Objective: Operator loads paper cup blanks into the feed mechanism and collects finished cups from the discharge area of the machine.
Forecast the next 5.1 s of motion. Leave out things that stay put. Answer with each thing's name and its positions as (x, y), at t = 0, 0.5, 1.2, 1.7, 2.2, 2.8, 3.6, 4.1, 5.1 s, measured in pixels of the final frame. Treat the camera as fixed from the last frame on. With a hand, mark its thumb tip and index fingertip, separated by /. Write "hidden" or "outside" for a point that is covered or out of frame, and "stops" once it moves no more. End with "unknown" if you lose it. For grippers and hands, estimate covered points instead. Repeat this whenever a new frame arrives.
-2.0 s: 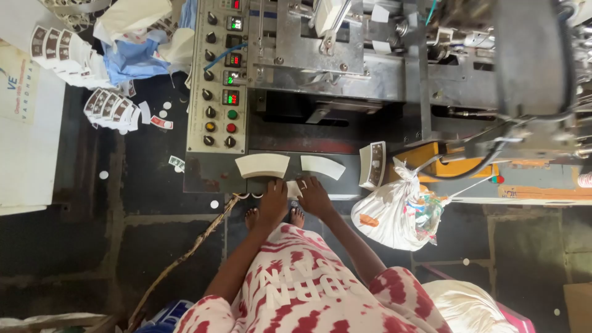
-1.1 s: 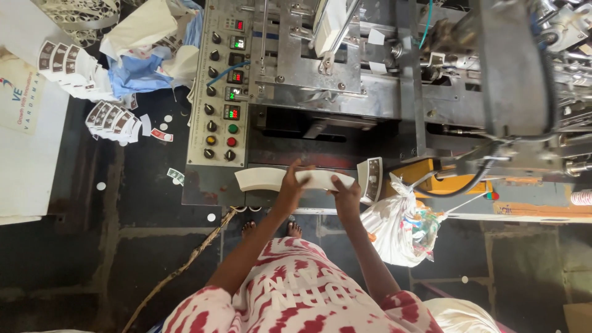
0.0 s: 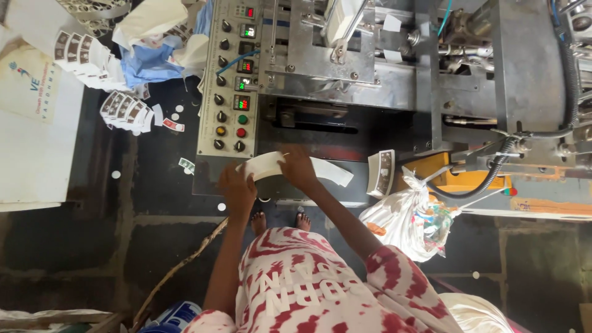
small bunch of white cup blanks: (265, 164) (265, 158) (293, 195) (312, 193) (334, 178) (330, 178) stops
small bunch of white cup blanks: hidden hidden (265, 171) (265, 171) (265, 171) (265, 171) (268, 165) (268, 162) (293, 206)
left hand: (252, 175)/(244, 163) (257, 169)/(251, 160) (285, 204)/(285, 191) (295, 202)/(296, 191) (326, 179)/(323, 169) (315, 188)/(324, 167) (260, 172)/(254, 160) (262, 175)/(257, 159) (285, 212)/(287, 203)
right hand: (282, 158)/(285, 148) (277, 161)/(271, 156) (302, 205)/(301, 187) (312, 195)/(322, 179) (341, 183)/(347, 175) (334, 194)/(335, 170) (284, 170)/(281, 159) (284, 170)/(276, 160) (304, 215)/(299, 200)

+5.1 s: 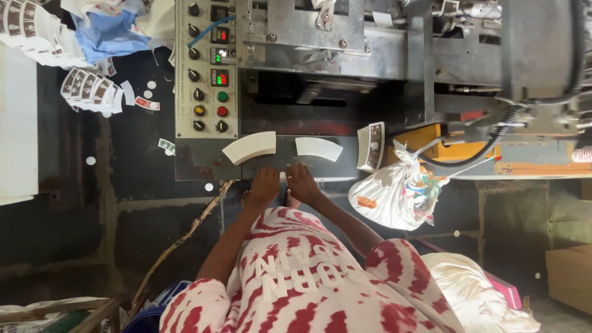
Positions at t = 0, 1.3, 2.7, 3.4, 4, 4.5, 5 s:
small bunch of white cup blanks: (282, 177) (322, 144) (322, 144) hidden hidden hidden hidden
small bunch of white cup blanks: (250, 145) (248, 139) (285, 174) (324, 147) stops
small bunch of white cup blanks: hidden hidden (250, 143) (250, 143) (257, 139) (249, 138) (282, 169)
left hand: (275, 184)/(275, 175) (240, 148)/(235, 135) (276, 180)/(278, 172) (323, 148)/(322, 144) (251, 148)/(243, 135) (244, 150)/(237, 135) (273, 178)/(272, 162)
right hand: (294, 185)/(288, 170) (264, 146)/(260, 134) (295, 184)/(293, 176) (331, 149)/(334, 141) (279, 143)/(279, 133) (264, 142)/(253, 134) (294, 179)/(288, 161)

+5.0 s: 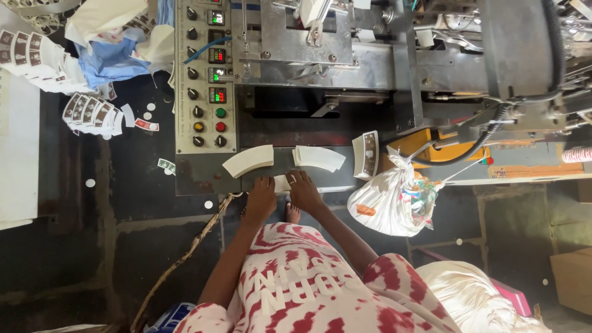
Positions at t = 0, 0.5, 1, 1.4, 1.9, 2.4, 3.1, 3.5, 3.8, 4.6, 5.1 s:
small bunch of white cup blanks: (281, 183) (282, 190) (315, 157) (317, 158) (311, 157) (310, 158) (310, 158) (310, 158) (310, 158) hidden hidden
small bunch of white cup blanks: (249, 159) (249, 159) (249, 159) (249, 159) (249, 159) (239, 157) (270, 183) (275, 185) (286, 175) (308, 156) (313, 155)
left hand: (273, 192)/(271, 177) (272, 197)/(273, 187) (307, 164)/(301, 151) (308, 154)/(298, 133) (299, 168)/(305, 146) (236, 171)/(230, 158) (267, 195)/(264, 179) (268, 192)/(266, 181) (271, 188)/(272, 180) (266, 158)/(259, 146) (235, 166)/(230, 156)
right hand: (294, 193)/(287, 175) (294, 199)/(289, 184) (327, 157)/(331, 153) (324, 159)/(336, 149) (322, 168)/(317, 142) (255, 160)/(243, 156) (284, 189)/(279, 172) (285, 191)/(281, 178) (288, 181)/(291, 174) (309, 156)/(313, 146) (252, 157)/(244, 153)

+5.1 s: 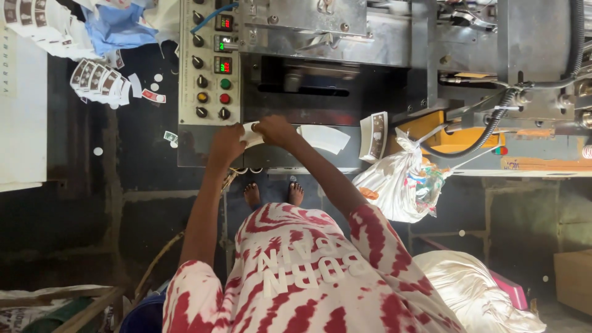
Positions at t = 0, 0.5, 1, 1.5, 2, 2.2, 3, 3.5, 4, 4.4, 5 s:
small bunch of white cup blanks: (251, 133) (279, 166) (304, 151) (336, 134) (327, 136) (327, 136) (327, 136) (327, 136) hidden hidden hidden
small bunch of white cup blanks: hidden (256, 137) (256, 137) (256, 137) (254, 135) (253, 133) (278, 163) (286, 163) (336, 134) (330, 130) (329, 133)
small bunch of white cup blanks: hidden hidden hidden hidden hidden hidden (257, 135) (257, 135) (257, 135) (257, 135) (243, 147)
left hand: (245, 143)/(241, 133) (272, 174)/(273, 159) (287, 164)/(287, 156) (324, 130)/(326, 121) (250, 148)/(245, 139) (248, 143)/(242, 136) (268, 176)/(267, 159) (271, 173)/(273, 163) (323, 124)/(319, 115) (297, 127)/(288, 107) (237, 156)/(233, 143)
right hand: (263, 135)/(255, 131) (291, 171)/(289, 156) (304, 159)/(313, 142) (341, 132)/(351, 126) (269, 139)/(261, 127) (270, 135)/(258, 124) (286, 174)/(285, 155) (298, 173)/(292, 162) (341, 134)/(352, 129) (330, 129)/(341, 124) (253, 147)/(239, 140)

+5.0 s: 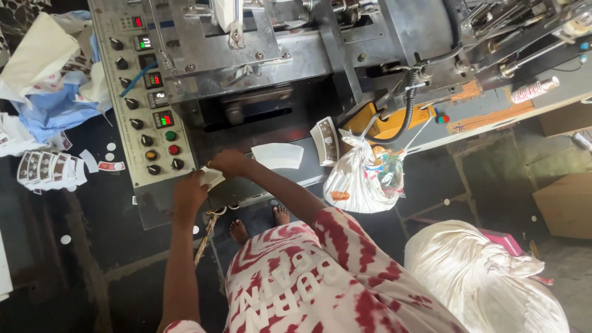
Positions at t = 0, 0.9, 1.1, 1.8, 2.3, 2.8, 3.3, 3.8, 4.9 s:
small bunch of white cup blanks: (212, 177) (254, 185) (257, 181) (301, 141) (296, 143) (296, 143) (296, 143) (296, 143) hidden
small bunch of white cup blanks: hidden (220, 160) (220, 160) (220, 160) (223, 158) (252, 175) (255, 181) (262, 181) (293, 146)
left hand: (210, 185)/(203, 173) (247, 193)/(246, 183) (249, 195)/(248, 183) (291, 139)/(278, 125) (223, 171)/(211, 158) (249, 186)/(240, 169) (252, 192)/(245, 176) (252, 193)/(252, 182) (225, 172)/(217, 158)
right hand: (225, 172)/(209, 168) (263, 189)/(260, 178) (268, 185)/(262, 174) (303, 139)/(317, 132) (234, 158)/(222, 152) (269, 178)/(256, 166) (272, 187)/(265, 169) (272, 187)/(269, 176) (235, 162)/(229, 153)

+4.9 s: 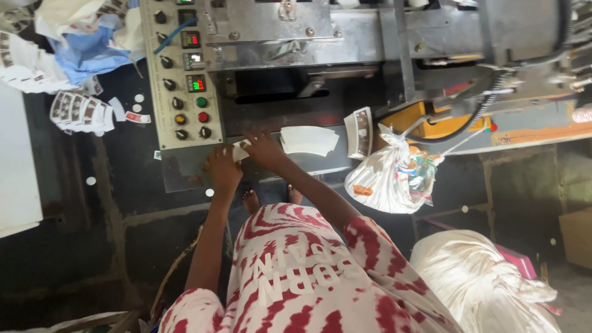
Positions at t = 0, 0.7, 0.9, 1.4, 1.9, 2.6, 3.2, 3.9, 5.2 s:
small bunch of white cup blanks: (240, 151) (265, 174) (265, 173) (291, 159) (313, 133) (310, 141) (310, 141) (310, 141) hidden
small bunch of white cup blanks: hidden (238, 152) (238, 152) (238, 152) (238, 152) (235, 157) (264, 176) (294, 156) (304, 139)
small bunch of white cup blanks: hidden hidden hidden hidden hidden hidden (238, 157) (238, 157) (256, 173)
left hand: (238, 161)/(232, 147) (261, 185)/(258, 168) (258, 184)/(256, 168) (273, 173)/(273, 159) (302, 132)/(295, 115) (231, 164)/(229, 149) (260, 188)/(256, 169) (281, 167)/(278, 152) (251, 184)/(245, 164)
right hand: (249, 152)/(244, 143) (277, 180)/(271, 163) (275, 179)/(271, 163) (290, 156)/(296, 151) (324, 131)/(341, 119) (247, 154)/(237, 145) (276, 183)/(272, 165) (296, 159)/(304, 148) (269, 180)/(262, 164)

